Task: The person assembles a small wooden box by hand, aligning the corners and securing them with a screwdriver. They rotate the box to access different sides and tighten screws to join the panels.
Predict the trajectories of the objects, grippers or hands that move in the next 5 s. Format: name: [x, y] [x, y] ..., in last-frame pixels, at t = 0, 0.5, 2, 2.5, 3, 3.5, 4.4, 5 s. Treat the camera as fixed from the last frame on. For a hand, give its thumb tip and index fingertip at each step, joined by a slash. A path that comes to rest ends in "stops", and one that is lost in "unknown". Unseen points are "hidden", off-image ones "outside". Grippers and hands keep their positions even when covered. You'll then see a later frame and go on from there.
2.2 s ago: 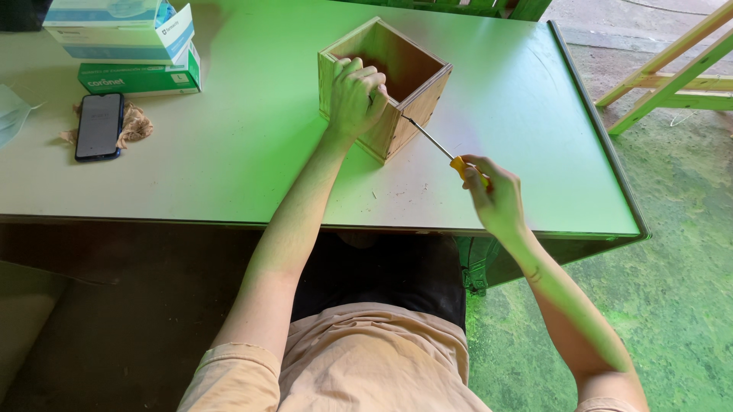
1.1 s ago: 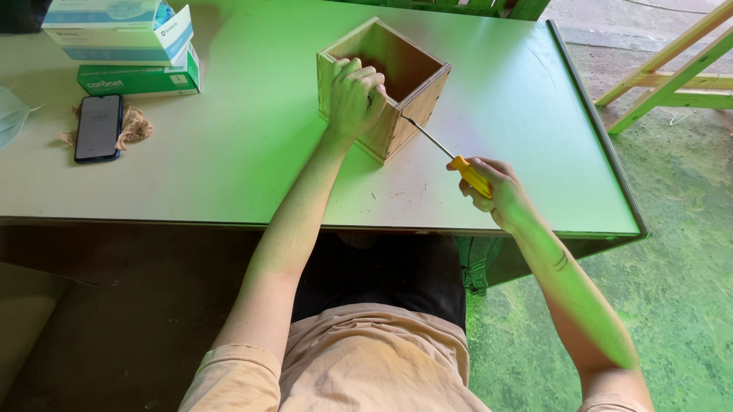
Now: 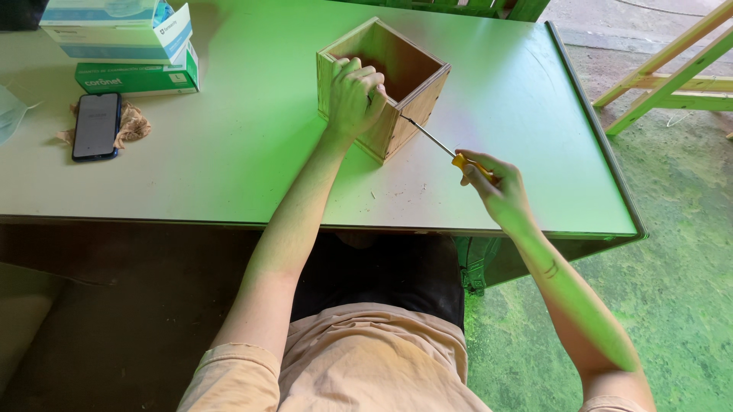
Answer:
right hand: [464, 167]/[455, 155] [471, 162]/[458, 157] [462, 165]/[453, 154] [456, 173]/[455, 151] [464, 163]/[452, 156] [478, 171]/[460, 162] [473, 162]/[472, 158] [469, 160]/[474, 153]

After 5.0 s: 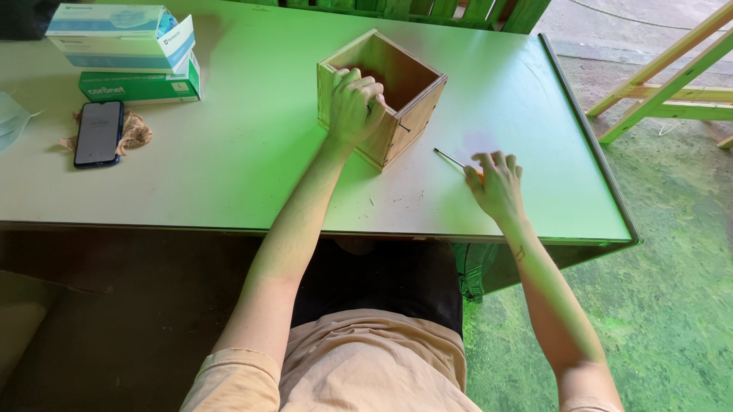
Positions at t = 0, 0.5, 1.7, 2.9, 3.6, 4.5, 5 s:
yellow-handled screwdriver: [470, 171] [475, 176] [474, 173] [440, 178] stops
small dark screw: [404, 128] [402, 126] [477, 134] stops
right hand: [467, 168]/[472, 161] [408, 121]/[401, 140] [471, 171]/[479, 168] [448, 168]/[432, 187] [448, 170]/[431, 186] [441, 181]/[431, 178] [450, 176]/[441, 191]

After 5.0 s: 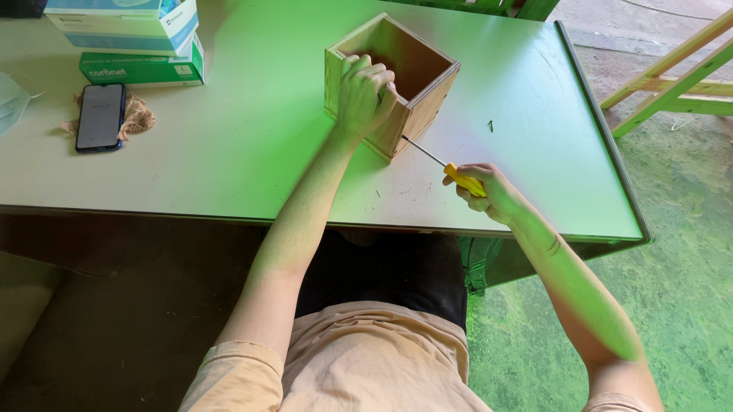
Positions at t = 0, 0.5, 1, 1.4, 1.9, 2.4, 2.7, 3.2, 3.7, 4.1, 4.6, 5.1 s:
right hand: [458, 168]/[447, 183] [450, 176]/[452, 163] [450, 175]/[450, 166] [460, 164]/[446, 181] [456, 172]/[451, 167] [454, 177]/[451, 166] [462, 171]/[450, 169] [452, 180]/[452, 165] [454, 178]/[451, 165] [458, 171]/[436, 188] [449, 183]/[448, 174] [453, 179]/[446, 174]

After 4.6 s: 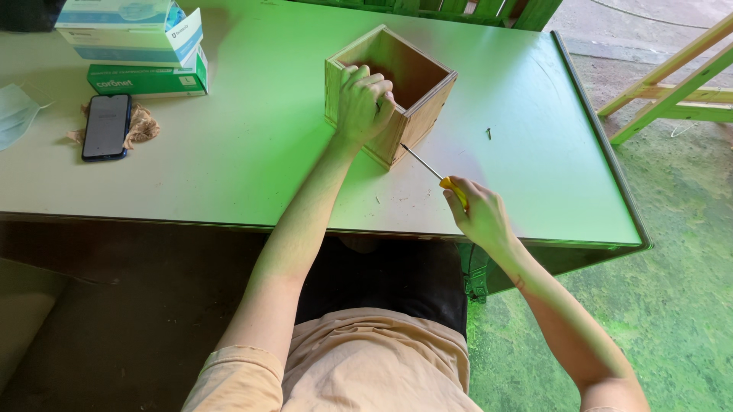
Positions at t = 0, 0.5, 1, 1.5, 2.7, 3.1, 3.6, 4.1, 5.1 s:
yellow-handled screwdriver: [446, 183] [448, 180] [446, 182] [447, 183] [450, 172] [446, 179] [447, 178] [449, 176] [470, 177]
right hand: [448, 190]/[447, 181] [452, 187]/[445, 181] [457, 181]/[438, 191] [456, 183]/[442, 186] [450, 185]/[453, 166] [458, 175]/[437, 187] [458, 174]/[445, 180] [448, 186]/[453, 173] [471, 184]/[476, 177]

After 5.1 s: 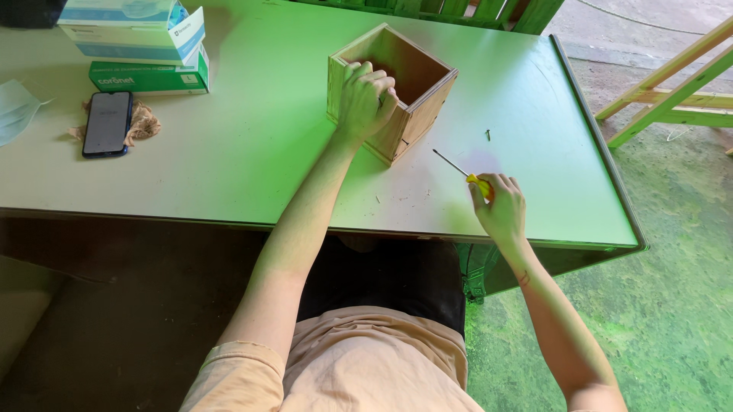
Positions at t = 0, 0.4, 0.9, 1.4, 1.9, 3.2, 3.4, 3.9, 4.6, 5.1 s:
yellow-handled screwdriver: [471, 179] [476, 179] [475, 179] [475, 179] [475, 179] [475, 179] [475, 179] [475, 178] [441, 186] [437, 188]
small dark screw: [405, 142] [405, 142] [404, 142] [403, 142] [403, 141] [446, 142] [490, 145] stops
right hand: [472, 185]/[477, 179] [478, 182]/[483, 178] [413, 134]/[402, 150] [402, 146]/[407, 148] [405, 143]/[405, 150] [450, 142]/[453, 145] [495, 145]/[498, 147] [469, 179]/[475, 180] [440, 194]/[436, 176] [440, 183]/[430, 184]

